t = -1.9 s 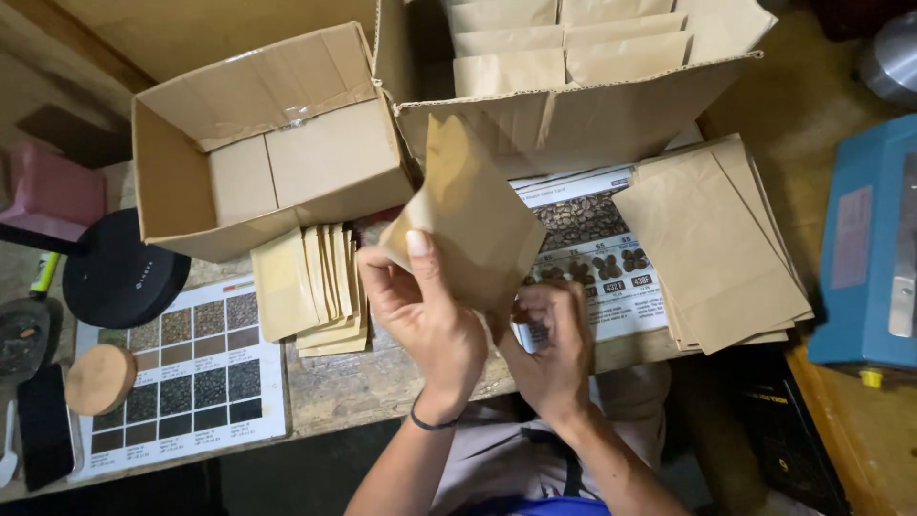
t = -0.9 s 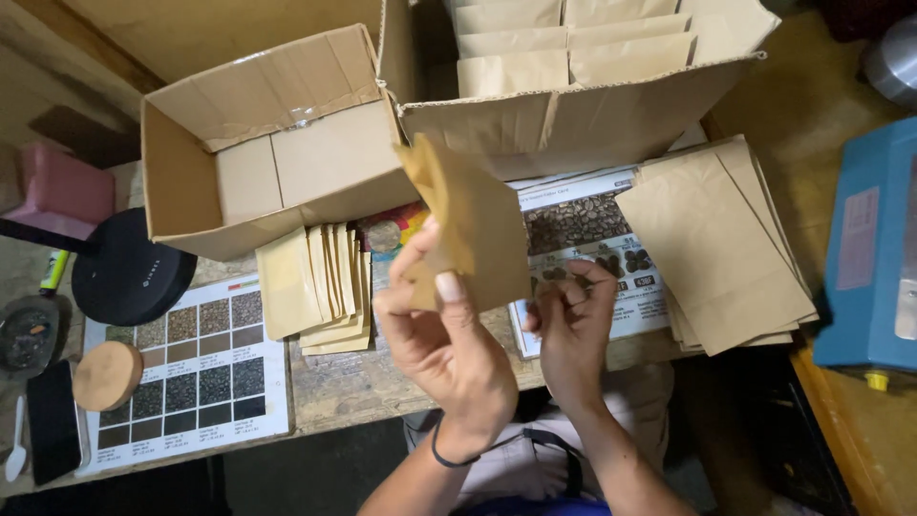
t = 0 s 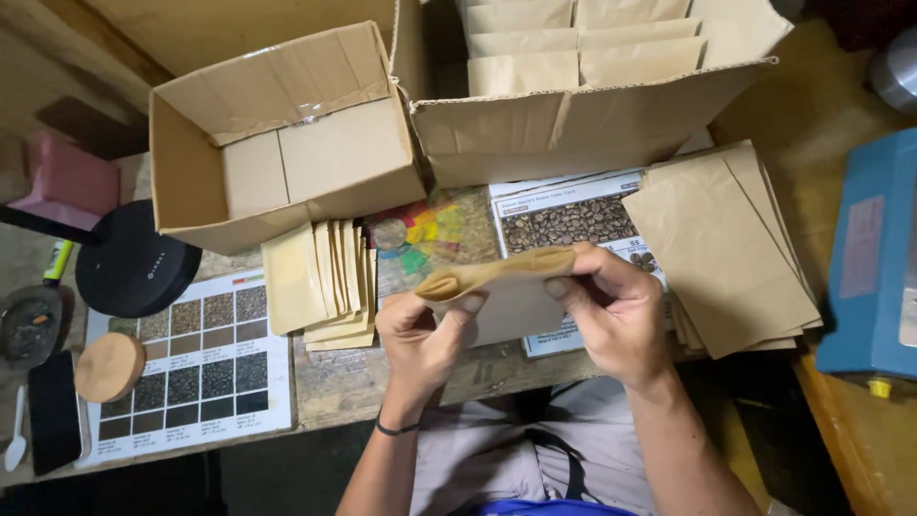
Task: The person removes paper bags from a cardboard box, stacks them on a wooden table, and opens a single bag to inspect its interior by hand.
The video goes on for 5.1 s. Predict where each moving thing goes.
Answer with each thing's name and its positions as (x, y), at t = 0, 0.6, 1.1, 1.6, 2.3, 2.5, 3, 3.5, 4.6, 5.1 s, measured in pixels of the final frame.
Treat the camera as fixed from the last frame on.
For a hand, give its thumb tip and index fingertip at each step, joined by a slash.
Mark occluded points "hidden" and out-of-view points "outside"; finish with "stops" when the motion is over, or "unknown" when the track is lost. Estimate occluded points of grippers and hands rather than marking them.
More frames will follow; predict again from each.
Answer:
filled brown paper bag: (509, 294) (511, 291) (514, 292) (528, 307) (472, 241) (509, 250) (523, 272) (522, 268) (531, 293) (530, 300)
left hand: (484, 301)/(473, 296) (479, 294)/(476, 329) (486, 288)/(492, 326) (493, 298)/(489, 328) (442, 282)/(437, 239) (488, 348)/(526, 278) (490, 281)/(480, 286) (469, 266)/(450, 273) (521, 298)/(524, 286) (524, 298)/(524, 294)
right hand: (550, 283)/(547, 275) (534, 284)/(538, 279) (547, 262)/(546, 273) (541, 276)/(554, 283) (566, 246)/(574, 248) (510, 341)/(515, 269) (566, 264)/(551, 281) (586, 261)/(569, 252) (553, 287)/(548, 282) (554, 288)/(555, 288)

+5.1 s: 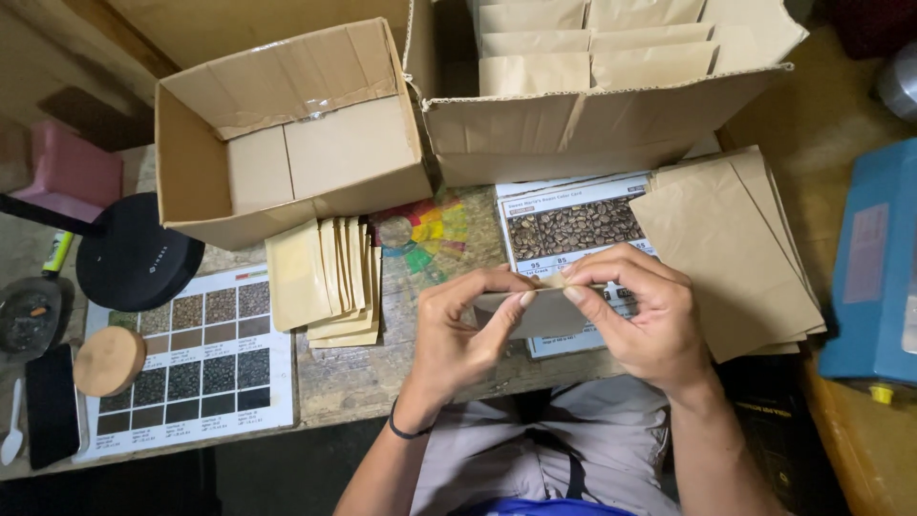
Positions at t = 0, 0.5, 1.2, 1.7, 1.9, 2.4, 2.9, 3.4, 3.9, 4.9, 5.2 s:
filled brown paper bag: (542, 298) (535, 307) (546, 318) (527, 293) (535, 282) (542, 292) (539, 293) (535, 288) (525, 287) (518, 292) (533, 310)
left hand: (535, 297)/(535, 292) (493, 274)/(511, 282) (530, 336)/(541, 294) (429, 296)/(489, 238) (503, 323)/(530, 274) (527, 313)/(545, 265) (527, 267)/(539, 244) (521, 269)/(533, 243) (516, 269)/(537, 242) (528, 297)/(496, 270) (555, 317)/(512, 310)
right hand: (566, 287)/(566, 287) (581, 277)/(586, 286) (551, 329)/(547, 300) (580, 315)/(543, 291) (574, 325)/(543, 304) (547, 262)/(541, 234) (560, 262)/(538, 250) (576, 284)/(540, 251) (529, 290)/(537, 244) (537, 312)/(528, 274) (551, 319)/(540, 286)

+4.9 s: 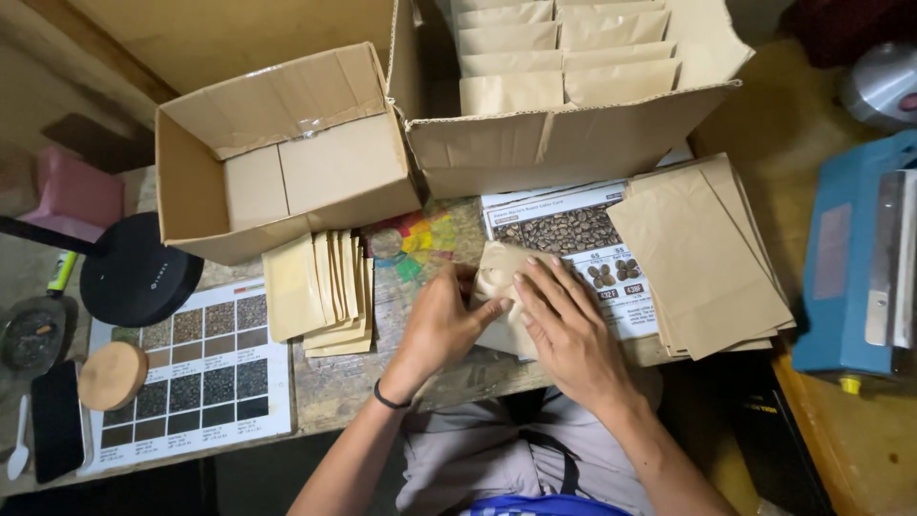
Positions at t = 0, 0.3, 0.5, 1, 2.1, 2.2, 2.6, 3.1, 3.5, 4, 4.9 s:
filled brown paper bag: (504, 298) (517, 314) (523, 332) (526, 348) (675, 15) outside outside outside outside (547, 91) (502, 127)
left hand: (513, 303)/(483, 278) (537, 321)/(498, 316) (537, 316)/(509, 312) (516, 312)/(522, 311) (474, 57)/(446, 86) (487, 45)/(469, 67) (491, 89)/(497, 109) (460, 58)/(493, 38) (501, 71)/(535, 79) (504, 120)/(496, 137) (487, 121)/(495, 107)
right hand: (522, 316)/(512, 281) (534, 323)/(522, 292) (538, 336)/(531, 311) (598, 377)/(527, 336) (719, 10)/outside outside outside (599, 9)/outside (600, 25)/outside (594, 115)/(548, 56) (542, 118)/(520, 131)

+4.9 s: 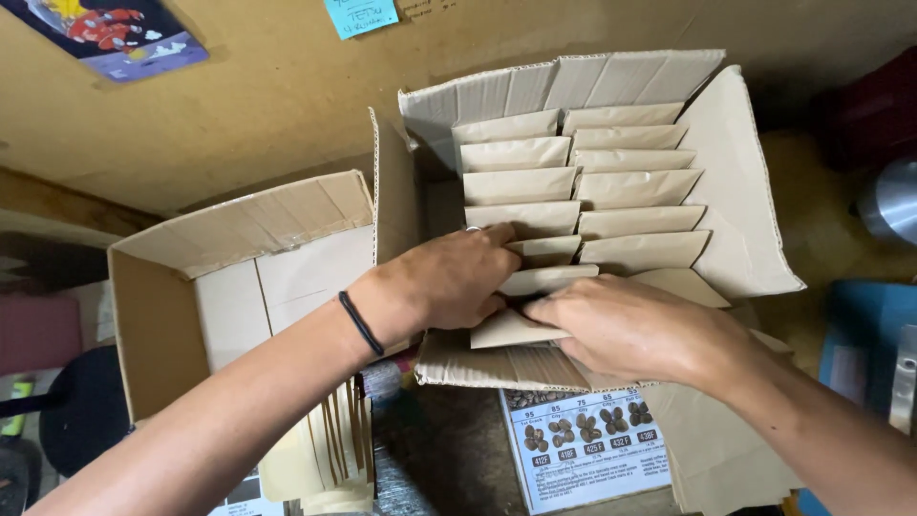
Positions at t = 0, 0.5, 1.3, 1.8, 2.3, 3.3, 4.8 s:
filled brown paper bag: (519, 328) (517, 326) (535, 312) stops
left hand: (500, 304)/(506, 275) (507, 294)/(513, 265) (534, 339)/(508, 276) (563, 422)/(530, 349) (481, 285)/(495, 276) (475, 247)/(474, 185) (500, 152)/(512, 195)
right hand: (566, 333)/(538, 323) (574, 331)/(575, 348) (567, 319)/(575, 325) (596, 339)/(548, 320) (595, 291)/(588, 314) (552, 172)/(527, 180) (590, 386)/(602, 361)

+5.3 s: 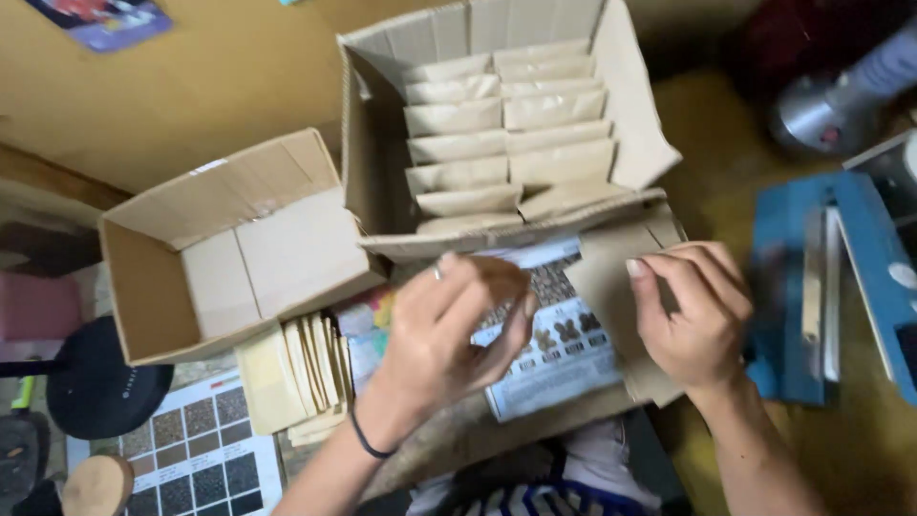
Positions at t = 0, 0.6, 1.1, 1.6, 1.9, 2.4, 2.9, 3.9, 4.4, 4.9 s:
flat brown paper bag: (623, 294) (635, 299) (626, 308) (622, 305) (627, 314) (522, 354) (491, 356) stops
small pale yellow sachet: (269, 380) (269, 380) (269, 380) (269, 380) (269, 380) (269, 380) (269, 380) (248, 398) (358, 408) (401, 375)
small pale yellow sachet: hidden hidden hidden hidden hidden hidden hidden hidden (240, 420) (258, 397)
left hand: (528, 289)/(519, 293) (556, 357)/(551, 344) (547, 365)/(544, 350) (542, 364)/(539, 342) (538, 365)/(536, 344) (480, 367)/(456, 335) (461, 352)/(447, 330) (267, 403)/(212, 412) (329, 440)/(327, 428) (268, 399)/(220, 407)
right hand: (642, 261)/(640, 265) (617, 356)/(645, 327) (599, 358)/(636, 338) (611, 357)/(635, 347) (635, 361)/(638, 356) (520, 377)/(527, 380) (515, 400)/(494, 382) (445, 401)/(442, 391) (389, 400)/(404, 372) (405, 379)/(416, 367)

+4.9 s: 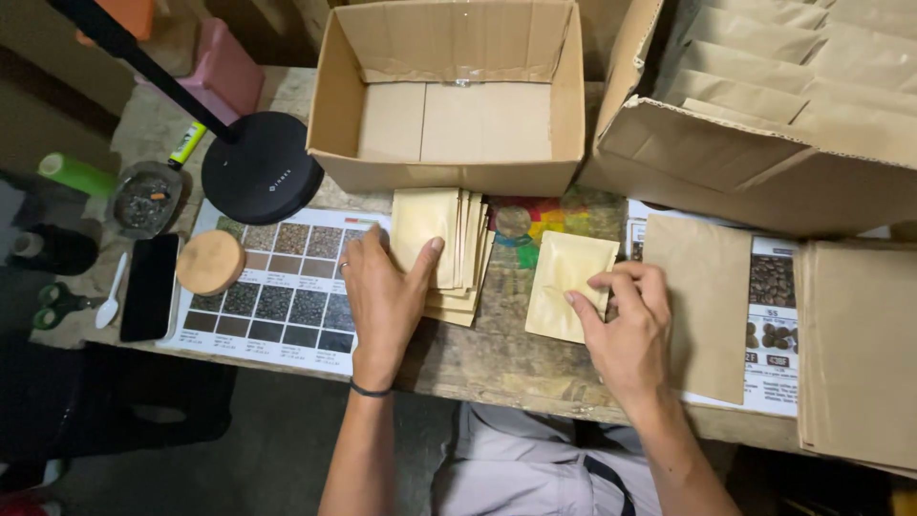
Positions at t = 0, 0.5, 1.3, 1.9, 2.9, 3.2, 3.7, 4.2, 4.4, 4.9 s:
small pale yellow sachet: (426, 236) (495, 270) (574, 288) hidden hidden hidden hidden hidden hidden hidden
small pale yellow sachet: hidden (430, 224) (431, 234) (582, 280) hidden hidden hidden hidden hidden hidden
small pale yellow sachet: hidden hidden hidden (441, 232) (582, 284) (577, 286) (577, 286) (577, 286) (577, 286) hidden
small pale yellow sachet: hidden hidden hidden hidden (451, 238) (448, 239) (451, 239) (455, 239) (458, 235) (590, 285)
left hand: (438, 241)/(380, 230) (466, 269)/(462, 268) (440, 250)/(392, 237) (440, 241)/(415, 230) (443, 244)/(423, 236) (456, 249)/(410, 237) (424, 240)/(404, 239) (437, 242)/(421, 242) (431, 234)/(428, 239) (557, 285)/(543, 260)
right hand: (573, 293)/(595, 284) (561, 294)/(581, 292) (579, 295)/(597, 284) (585, 291)/(607, 291) (585, 291)/(606, 289) (583, 285)/(599, 281) (586, 291)/(588, 288) (589, 293)/(592, 290) (592, 291)/(591, 286) (588, 293)/(641, 260)

